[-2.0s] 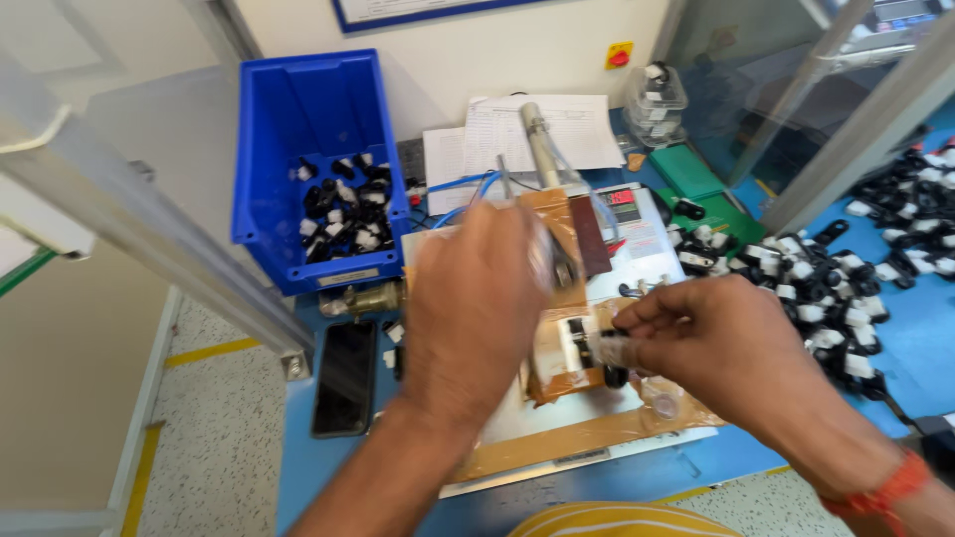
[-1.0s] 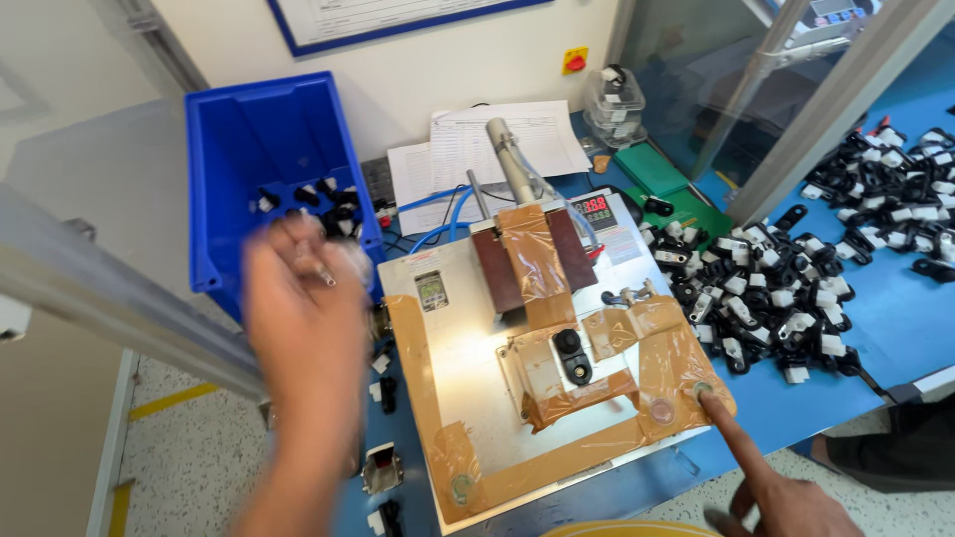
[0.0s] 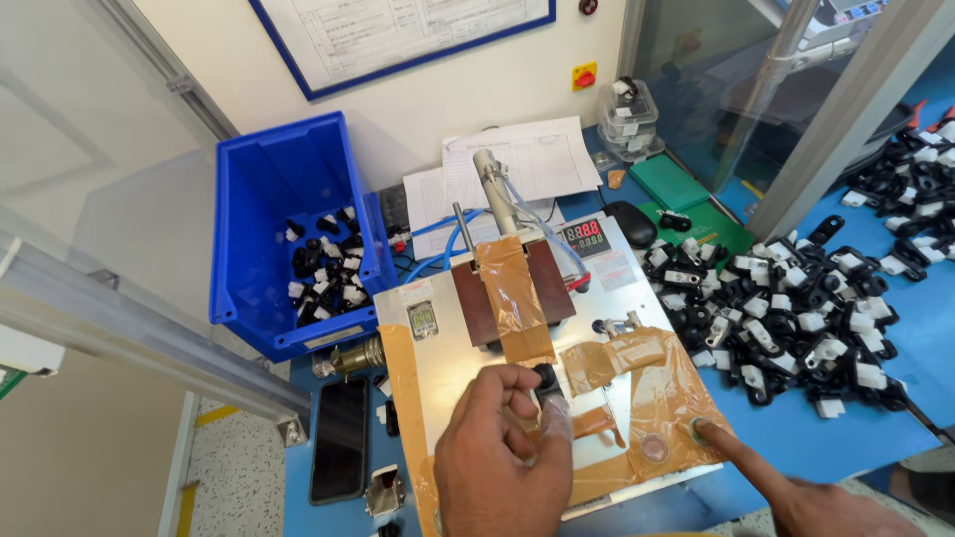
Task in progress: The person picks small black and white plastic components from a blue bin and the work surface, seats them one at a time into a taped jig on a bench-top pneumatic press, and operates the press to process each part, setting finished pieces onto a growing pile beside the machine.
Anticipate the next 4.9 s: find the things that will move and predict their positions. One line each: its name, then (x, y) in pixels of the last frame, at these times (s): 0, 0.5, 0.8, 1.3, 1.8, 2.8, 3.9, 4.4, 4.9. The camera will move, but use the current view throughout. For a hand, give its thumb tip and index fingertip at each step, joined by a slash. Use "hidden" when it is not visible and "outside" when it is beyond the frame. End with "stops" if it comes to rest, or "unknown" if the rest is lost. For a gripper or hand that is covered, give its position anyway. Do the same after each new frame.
black and white plastic component: (546, 382) (546, 382) (546, 382) (546, 382) (546, 382) (546, 382) (546, 382) (546, 382) (568, 396)
black and white plastic component: hidden hidden hidden hidden hidden (789, 420) (744, 509) (596, 405) (583, 403)
left hand: (562, 409)/(531, 381) (553, 391)/(514, 396) (541, 380)/(499, 394) (537, 380)/(484, 396) (536, 381)/(485, 398) (538, 381)/(503, 398) (553, 389)/(539, 370) (505, 363)/(493, 355) (563, 392)/(549, 379)
right hand: (764, 499)/(712, 420) (741, 510)/(714, 431) (752, 467)/(749, 416) (778, 427)/(791, 405) (732, 321)/(718, 283) (774, 408)/(761, 402) (779, 512)/(761, 494) (624, 406)/(639, 385) (752, 531)/(699, 438)

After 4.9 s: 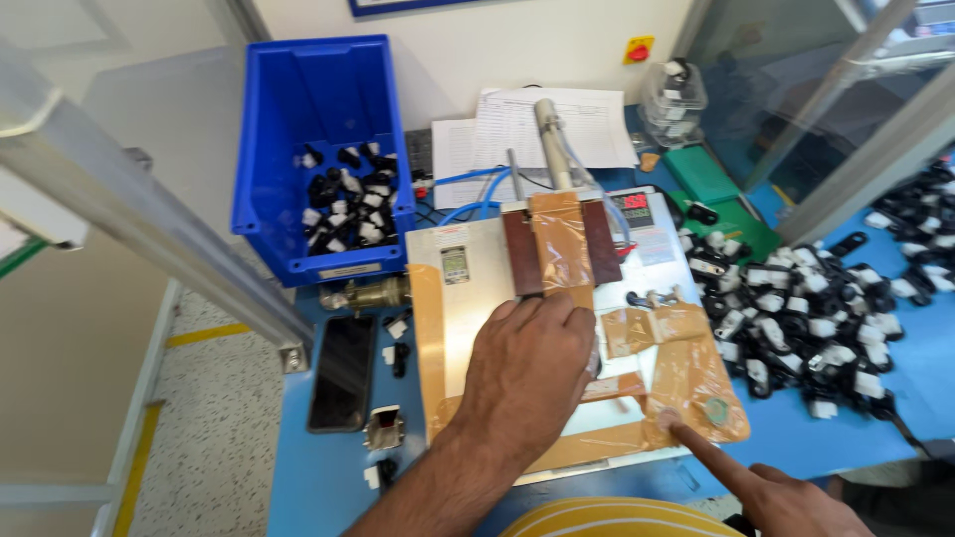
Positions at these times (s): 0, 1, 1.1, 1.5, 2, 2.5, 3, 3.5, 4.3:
black and white plastic component: (620, 366) (594, 357) (591, 355) (583, 354) stops
left hand: (587, 356)/(575, 341) (470, 436)/(431, 411) (475, 460)/(442, 442) (470, 457)/(433, 458) (435, 410)/(400, 416) (453, 404)/(421, 397) (467, 418)/(425, 406) (502, 413)/(463, 400) (541, 394)/(503, 376)
right hand: (723, 511)/(687, 422) (598, 353)/(612, 338) (588, 350)/(605, 333) (578, 345)/(590, 326) (583, 344)/(596, 325) (605, 344)/(626, 328) (748, 423)/(758, 411) (737, 510)/(710, 423) (721, 489)/(687, 428)

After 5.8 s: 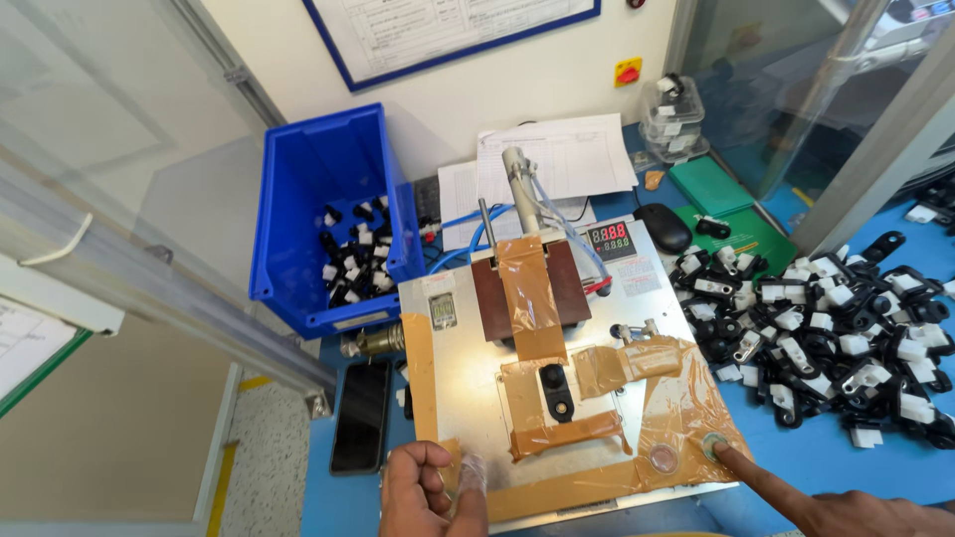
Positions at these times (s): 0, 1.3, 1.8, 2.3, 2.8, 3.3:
black and white plastic component: (555, 391) (555, 391) (555, 391) (555, 391) (588, 385) hidden
left hand: (475, 481)/(441, 460) (461, 478)/(429, 467) (470, 483)/(436, 464) (485, 487)/(445, 487) (489, 495)/(449, 491) (488, 497)/(448, 490)
right hand: (774, 535)/(741, 453) (774, 520)/(705, 463) (689, 501)/(693, 431) (612, 449)/(622, 391) (621, 381)/(640, 366) (759, 534)/(721, 450)

